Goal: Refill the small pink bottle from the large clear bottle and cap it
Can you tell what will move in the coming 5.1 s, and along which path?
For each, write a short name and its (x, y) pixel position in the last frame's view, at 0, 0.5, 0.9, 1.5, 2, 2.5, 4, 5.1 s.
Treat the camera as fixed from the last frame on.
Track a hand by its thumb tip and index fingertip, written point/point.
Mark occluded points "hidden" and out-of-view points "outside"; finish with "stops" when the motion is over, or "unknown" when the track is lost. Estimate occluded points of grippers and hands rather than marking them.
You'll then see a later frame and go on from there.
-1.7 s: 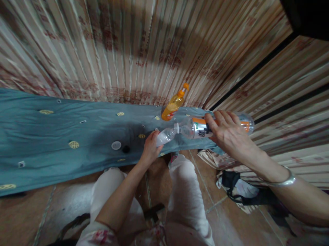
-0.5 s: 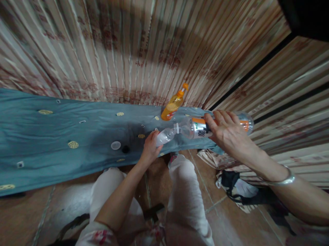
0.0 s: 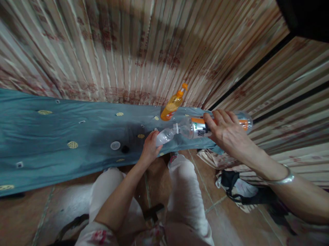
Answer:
large clear bottle with orange label: (213, 125) (212, 127) (207, 128) (209, 125) (206, 121) (207, 118) stops
right hand: (210, 128)/(203, 116) (209, 131)/(202, 117) (204, 135)/(200, 119) (207, 125)/(200, 115) (205, 121)/(199, 111) (206, 119)/(198, 109) stops

